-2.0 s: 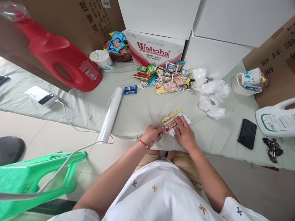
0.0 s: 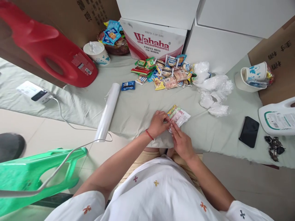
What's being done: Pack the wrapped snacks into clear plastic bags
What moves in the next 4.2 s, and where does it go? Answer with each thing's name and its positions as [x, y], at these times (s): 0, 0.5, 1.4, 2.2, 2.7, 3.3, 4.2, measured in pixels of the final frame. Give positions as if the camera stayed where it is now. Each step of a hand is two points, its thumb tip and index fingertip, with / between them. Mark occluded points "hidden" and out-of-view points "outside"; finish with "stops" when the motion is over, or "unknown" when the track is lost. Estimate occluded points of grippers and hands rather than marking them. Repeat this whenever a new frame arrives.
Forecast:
plastic-wrapped bundle of colorful snacks: [177, 117] [178, 118] [177, 118] [175, 118] [175, 119] [177, 124] [176, 129]
left hand: [168, 123]/[169, 123] [172, 120]/[172, 120] [172, 118]/[174, 117] [171, 125]/[173, 119] [173, 120]/[167, 111] [170, 119]/[170, 122] [168, 117]/[170, 126]
right hand: [175, 135]/[169, 123] [177, 132]/[173, 122] [176, 126]/[172, 118] [182, 123]/[182, 121] [176, 122]/[178, 120] [175, 127]/[175, 123] [183, 122]/[178, 128]

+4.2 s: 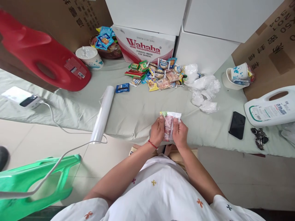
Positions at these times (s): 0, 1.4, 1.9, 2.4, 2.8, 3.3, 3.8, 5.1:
plastic-wrapped bundle of colorful snacks: [170, 125] [187, 122] [240, 94] [240, 65] stops
clear plastic wrap sheet: [209, 106] [209, 106] [209, 106] [209, 106] [209, 106] [192, 95] [225, 77] [168, 121]
left hand: [162, 115]/[164, 124] [171, 125]/[171, 120] [152, 126]/[154, 126] [154, 127]/[157, 127] [154, 127]/[157, 127] [155, 128]/[157, 128] [155, 128]/[158, 128] [166, 124]/[163, 125]
right hand: [176, 119]/[172, 125] [190, 130]/[191, 130] [235, 107]/[240, 110] [233, 85]/[235, 88] unknown

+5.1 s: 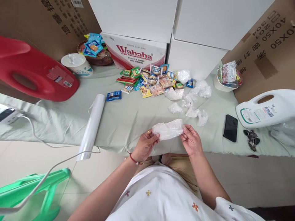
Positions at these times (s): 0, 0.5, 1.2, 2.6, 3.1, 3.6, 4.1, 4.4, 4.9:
clear plastic wrap sheet: [162, 130] [157, 131] [156, 134] [173, 136] [162, 136] [151, 134] [153, 130] [159, 130] [156, 128]
crumpled clear plastic piece: [176, 128] [172, 125] [176, 95] stops
left hand: [160, 134]/[158, 134] [155, 132]/[150, 134] [157, 136]/[153, 137] [155, 135]/[153, 136] [149, 132]/[147, 132] [136, 127]/[133, 127] [128, 124]/[125, 125] [136, 120]/[131, 118] [173, 146]/[171, 145]
right hand: [183, 128]/[183, 128] [180, 131]/[178, 131] [161, 136]/[160, 135] [189, 128]/[189, 131] [174, 134]/[177, 129] [183, 140]/[183, 137] [175, 139]/[175, 137] [183, 143]/[184, 144] [179, 142]/[176, 143]

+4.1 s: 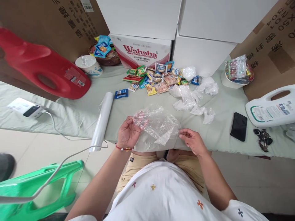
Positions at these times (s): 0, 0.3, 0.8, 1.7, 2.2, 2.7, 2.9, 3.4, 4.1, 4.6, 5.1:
clear plastic wrap sheet: [158, 126] [163, 126] [161, 123] [163, 135] [151, 135] [160, 133] [158, 133] [162, 129] stops
pink snack packet: [162, 87] [162, 87] [162, 87] [162, 87] [162, 87] [162, 87] [162, 87] [162, 87] [160, 87] [166, 126] [166, 126]
pink snack packet: [171, 80] [171, 80] [171, 80] [171, 80] [171, 80] [171, 80] [171, 80] [171, 80] [171, 80] [171, 80] [167, 102]
left hand: [135, 119]/[132, 120] [142, 116]/[137, 114] [178, 141]/[175, 141] [143, 147]/[140, 150] [140, 148]/[133, 138] [136, 121]/[137, 125] [130, 128]/[127, 124] [148, 121]/[149, 113] stops
right hand: [179, 135]/[180, 134] [187, 140]/[189, 141] [183, 138]/[180, 139] [190, 139]/[188, 133] [165, 125]/[162, 126] [181, 122]/[181, 126] [180, 123]/[179, 125] [187, 125]/[186, 128] [162, 91]/[162, 86] [160, 113]/[161, 106] unknown

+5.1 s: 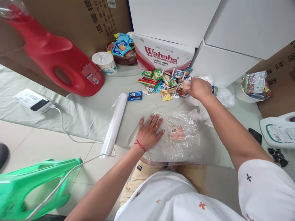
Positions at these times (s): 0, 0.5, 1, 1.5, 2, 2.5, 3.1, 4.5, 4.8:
clear plastic wrap sheet: [174, 139] [174, 140] [173, 139] [172, 137] [170, 143] [177, 146] [175, 142] [173, 134] [176, 133]
pink snack packet: [182, 109] [175, 135] [170, 137] [168, 137] [169, 136] [171, 137] [169, 137] [167, 135] [171, 135]
left hand: [163, 130]/[163, 119] [163, 130]/[163, 119] [163, 130]/[163, 119] [162, 121]/[165, 115] [163, 120]/[165, 120] [168, 139]/[171, 140] [168, 147]/[171, 146] [158, 135]/[159, 132] [162, 137]/[174, 131]

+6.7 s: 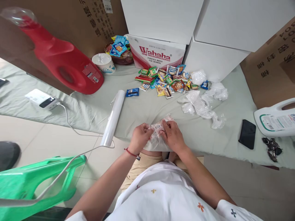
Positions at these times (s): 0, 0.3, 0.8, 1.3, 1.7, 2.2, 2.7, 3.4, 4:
clear plastic wrap sheet: [159, 130] [165, 124] [168, 122] [166, 122] [164, 121] [165, 125] [170, 130] [169, 128] [178, 126]
pink snack packet: [157, 129] [161, 126] hidden hidden hidden [165, 126] [170, 131] [170, 130] [178, 128]
left hand: [155, 129]/[151, 131] [160, 125]/[160, 125] [164, 125]/[167, 122] [162, 123]/[166, 119] [160, 121]/[166, 117] [163, 120]/[163, 115] [169, 119]/[166, 125] [170, 121]/[167, 121] [162, 123]/[167, 124]
right hand: [161, 131]/[162, 121] [163, 131]/[162, 120] [165, 140]/[163, 129] [167, 133]/[160, 126] [165, 130]/[158, 125] [171, 120]/[166, 120] [176, 123]/[172, 126] [177, 129]/[171, 127] [184, 126]/[182, 127]

